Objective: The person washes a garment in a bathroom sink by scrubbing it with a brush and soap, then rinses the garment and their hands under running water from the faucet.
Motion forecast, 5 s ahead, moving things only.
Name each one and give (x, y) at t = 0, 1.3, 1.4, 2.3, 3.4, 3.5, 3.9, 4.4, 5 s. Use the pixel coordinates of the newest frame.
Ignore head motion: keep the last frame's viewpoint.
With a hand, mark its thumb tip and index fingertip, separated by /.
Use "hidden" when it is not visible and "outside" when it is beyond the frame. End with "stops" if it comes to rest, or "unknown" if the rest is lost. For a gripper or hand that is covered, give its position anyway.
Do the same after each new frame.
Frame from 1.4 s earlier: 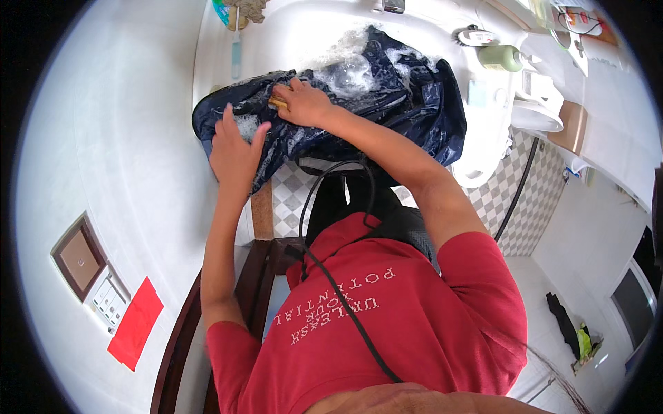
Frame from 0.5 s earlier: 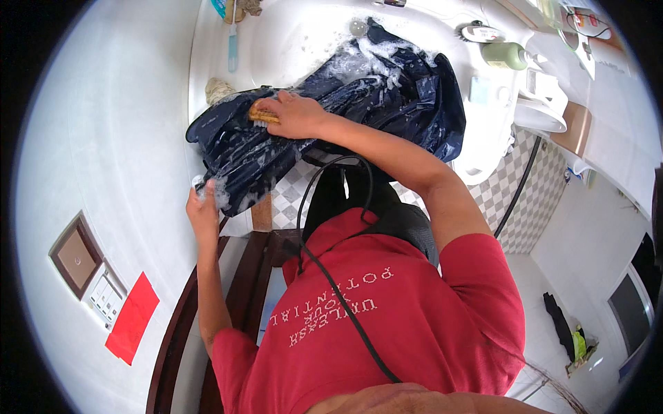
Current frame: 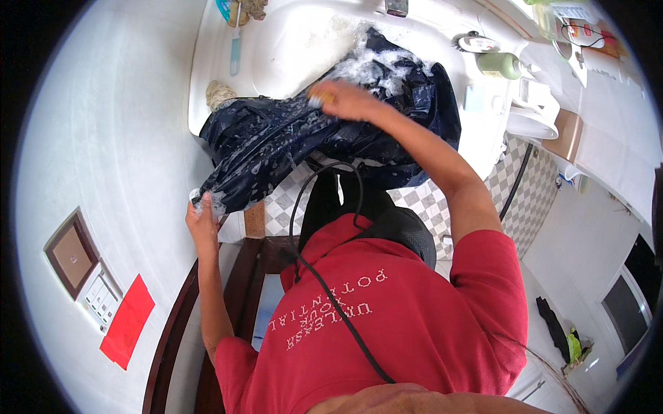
navy blue jacket: (337, 124) (328, 126) (328, 127) (329, 128) (350, 122) (350, 120) (348, 118) (350, 116) (345, 119)
wooden scrub brush: (323, 98) (380, 80) (344, 80) (352, 68) (337, 91) (379, 78) (312, 82) (280, 109) (417, 58)
left hand: (205, 192)/(210, 194) (161, 235)/(163, 239) (159, 242)/(163, 242) (157, 244)/(160, 243) (295, 156)/(300, 151) (297, 156)/(301, 151) (298, 173)/(302, 168) (295, 173)/(301, 165) (251, 110)/(246, 102)
right hand: (322, 107)/(313, 91) (377, 87)/(380, 72) (344, 90)/(343, 77) (347, 74)/(352, 61) (339, 99)/(327, 84) (379, 86)/(375, 73) (317, 94)/(305, 80) (277, 122)/(281, 110) (412, 56)/(414, 45)

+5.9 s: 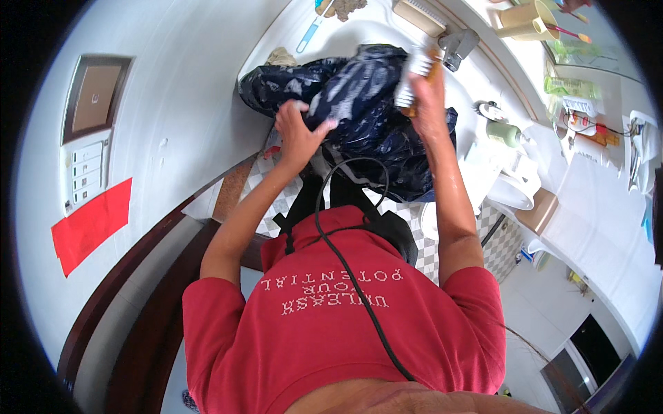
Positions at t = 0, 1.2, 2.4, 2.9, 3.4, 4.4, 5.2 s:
navy blue jacket: (357, 114) (365, 126) (377, 118) (370, 124) (369, 124) (380, 129) (366, 128)
wooden scrub brush: (416, 79) (401, 90) (457, 112) (399, 116) (396, 114) (418, 120) (418, 120)
clear plastic soap cup: (484, 158) (484, 158) (484, 158) (484, 158) (484, 158) (482, 159) (457, 139)
left hand: (331, 123)/(305, 105) (307, 134)/(303, 116) (335, 73)/(332, 58) (286, 129)/(284, 122) (301, 137)/(307, 125) (288, 87)/(280, 98) (285, 93)/(280, 101)
right hand: (410, 75)/(417, 59) (392, 84)/(399, 83) (452, 123)/(476, 109) (394, 122)/(409, 113) (392, 122)/(408, 107) (468, 157)/(488, 172) (441, 153)/(456, 128)

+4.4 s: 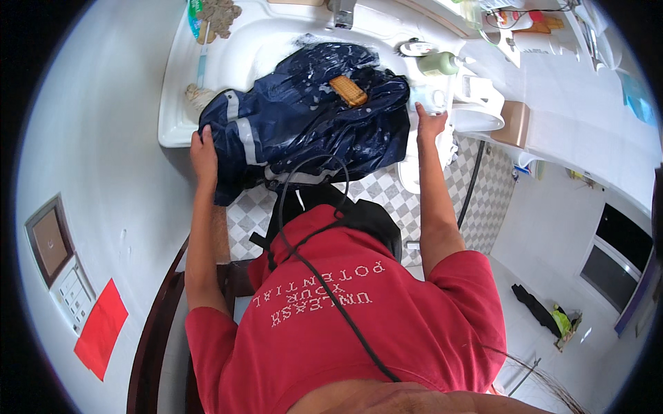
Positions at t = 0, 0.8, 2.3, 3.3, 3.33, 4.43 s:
navy blue jacket: (311, 119) (297, 125) (306, 119) stops
wooden scrub brush: (348, 91) (348, 91) (340, 87) (306, 83) (308, 79) (248, 144)
clear plastic soap cup: (429, 98) (386, 93) (422, 98) stops
left hand: (207, 126)/(207, 138) (208, 132)/(209, 140) (227, 143)/(222, 142) (210, 157)/(215, 152) (211, 158)/(216, 153) (205, 146)/(212, 145)
right hand: (414, 103)/(442, 108) (380, 113)/(381, 83) (335, 94)/(335, 84) (308, 93)/(303, 79) (303, 93)/(300, 79) (261, 152)/(252, 131)

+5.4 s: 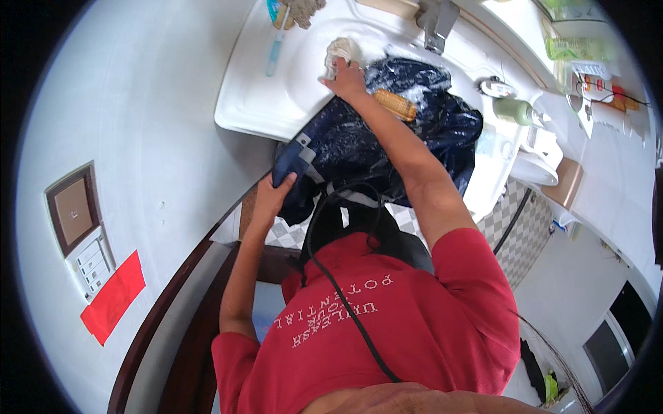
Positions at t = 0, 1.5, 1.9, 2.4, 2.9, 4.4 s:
navy blue jacket: (373, 140) (362, 145) (360, 143) (245, 172) (269, 186) (358, 138)
wooden scrub brush: (395, 105) (331, 107) (348, 93) hidden hidden (382, 118)
cream crumpled rag: (341, 57) (268, 41) stops
left hand: (294, 175)/(292, 176) (265, 165)/(271, 168) (266, 175)/(266, 176) (270, 173)/(272, 172) (266, 169)/(273, 166) (266, 159)/(267, 154)
right hand: (323, 83)/(335, 61) (335, 123)/(325, 105) (352, 104)/(345, 91) (313, 117)/(309, 108) (327, 117)/(327, 111) (378, 130)/(379, 113)

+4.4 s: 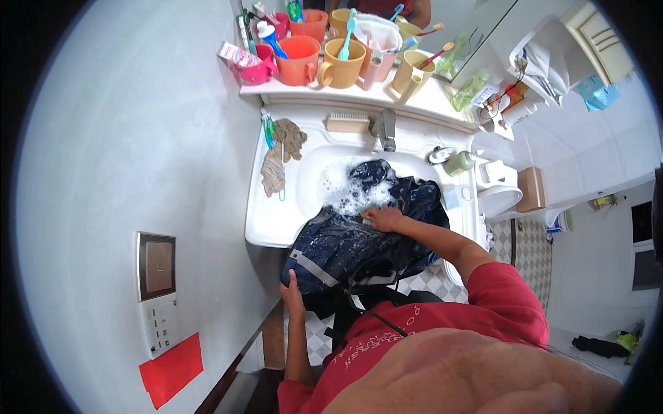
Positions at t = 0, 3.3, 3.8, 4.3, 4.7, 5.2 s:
navy blue jacket: (357, 236) (364, 236) (367, 234) (367, 226) (370, 221) (378, 228)
wooden scrub brush: (370, 216) (359, 213) (362, 217) (366, 214) (362, 213) (337, 226)
right hand: (371, 227)/(367, 214) (360, 221)/(359, 211) (363, 226)/(364, 213) (364, 212)/(368, 210) (362, 221)/(362, 209) (339, 237)/(335, 220)

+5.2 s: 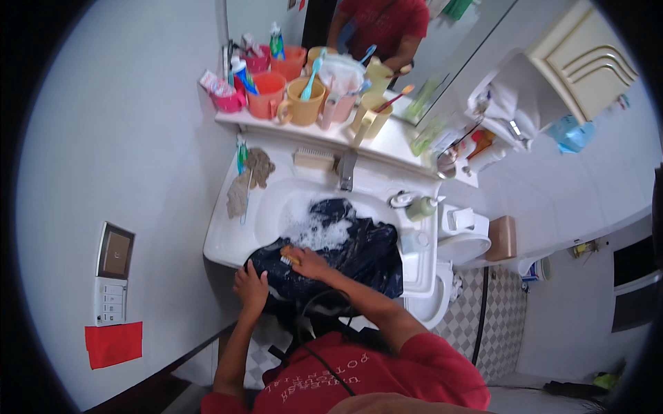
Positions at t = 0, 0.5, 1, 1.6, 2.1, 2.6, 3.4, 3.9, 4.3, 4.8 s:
navy blue jacket: (331, 264) (322, 266) (325, 265) (325, 269) (322, 270) (322, 266) (322, 271) (318, 275) stops
wooden scrub brush: (292, 257) (326, 230) (287, 248) (299, 236) (313, 246) (299, 263) (340, 241) (314, 233) (292, 231) (284, 224)
left hand: (265, 274)/(249, 261) (262, 271)/(240, 265) (264, 283)/(267, 284) (266, 289)/(268, 290) (252, 291)/(258, 293) (249, 284)/(245, 286) (259, 300)/(256, 299) (254, 311)/(256, 312) (256, 316)/(260, 320) (259, 328)/(262, 332)
right hand: (292, 267)/(291, 250) (325, 235)/(323, 229) (289, 257)/(283, 243) (299, 242)/(295, 230) (315, 256)/(316, 244) (304, 269)/(303, 257) (340, 244)/(340, 236) (319, 242)/(312, 230) (295, 240)/(291, 228) (283, 235)/(283, 221)

